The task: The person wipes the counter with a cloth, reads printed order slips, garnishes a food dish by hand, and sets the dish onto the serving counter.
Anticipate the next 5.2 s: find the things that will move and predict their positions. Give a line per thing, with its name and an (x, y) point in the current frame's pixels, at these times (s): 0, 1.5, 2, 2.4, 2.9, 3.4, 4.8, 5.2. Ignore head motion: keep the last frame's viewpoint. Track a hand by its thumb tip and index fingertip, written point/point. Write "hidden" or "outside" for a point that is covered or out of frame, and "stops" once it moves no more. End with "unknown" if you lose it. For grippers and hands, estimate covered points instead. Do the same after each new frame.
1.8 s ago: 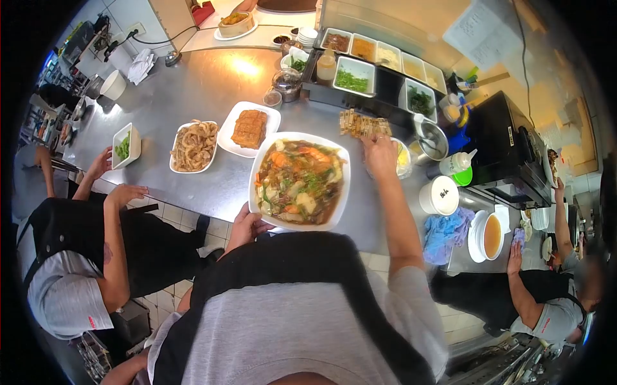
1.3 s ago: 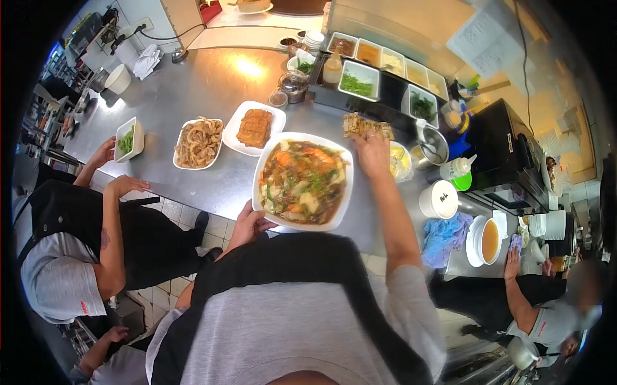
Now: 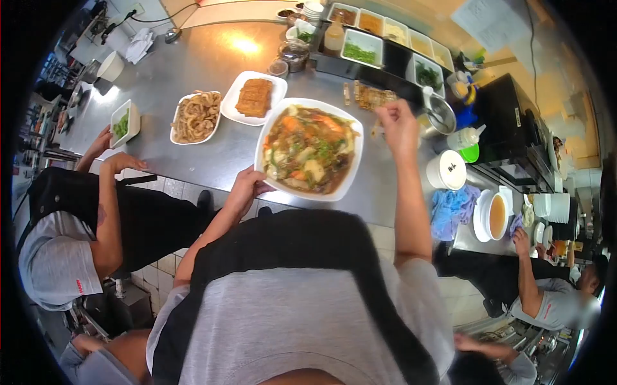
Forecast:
large white bowl of vegetable stir-fry: (308, 149) (321, 155) (318, 162) (318, 161) (320, 161) (326, 156) (327, 146) (325, 147)
blue cleaning cloth: (447, 210) (429, 203) (359, 132) (366, 139) (383, 176) (382, 163) (377, 174) (384, 180)
wooden clothespin: (376, 127) (275, 118) (288, 114) (287, 114) (282, 121) (272, 152) (324, 195) (328, 198)
left hand: (264, 174)/(272, 165) (268, 160)/(278, 149) (267, 148)/(280, 140) (268, 148)/(281, 138) (268, 158)/(280, 147) (265, 151)/(276, 141) (283, 133)/(287, 142) (284, 165)/(291, 159)
right hand: (376, 109)/(385, 111) (413, 204)/(415, 204) (348, 114)/(349, 110) (345, 116)/(349, 112) (382, 166)/(387, 164) (382, 140)/(386, 140) (377, 151)/(382, 149) (398, 182)/(404, 175)

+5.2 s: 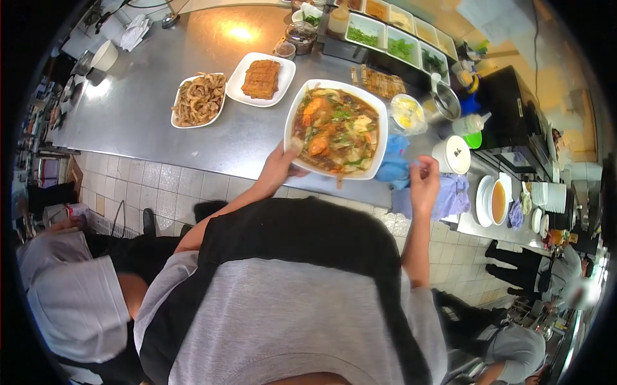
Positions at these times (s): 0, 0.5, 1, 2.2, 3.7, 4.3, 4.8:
large white bowl of vegetable stir-fry: (336, 130) (323, 137) (317, 143) (316, 151) (212, 41) (209, 26) outside
blue cleaning cloth: (394, 164) (394, 152) (377, 90) (354, 113) (377, 146) stops
wooden clothespin: (339, 181) hidden hidden (263, 129) (177, 15) (190, 7) outside
left hand: (295, 148)/(301, 142) (272, 115)/(280, 115) (304, 179)/(301, 150) (267, 147)/(272, 146) (166, 37)/(184, 41) (181, 22)/(193, 27) outside/(194, 0)
right hand: (408, 165)/(414, 159) (403, 158)/(408, 143) (390, 88)/(391, 75) (350, 111)/(339, 109) (271, 32)/(267, 37) (238, 19)/(237, 23) outside/(253, 1)

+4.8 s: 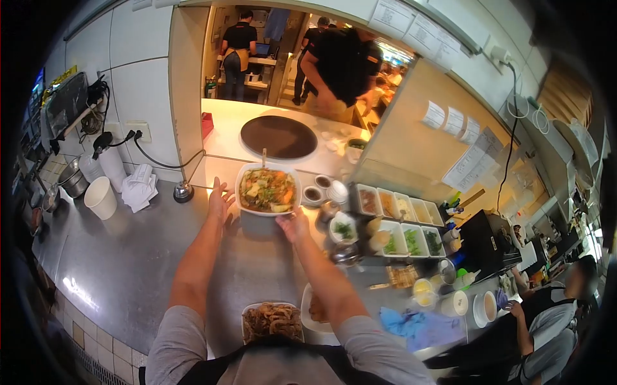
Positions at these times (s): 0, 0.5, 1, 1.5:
large white bowl of vegetable stir-fry: (267, 190) (275, 180) stops
left hand: (215, 178)/(219, 179) (210, 298)/(209, 291) (210, 319)/(209, 315) (212, 320)/(210, 315)
right hand: (295, 204)/(289, 203) (395, 80)/(400, 64) (414, 54)/(414, 38) (416, 54)/(415, 39)

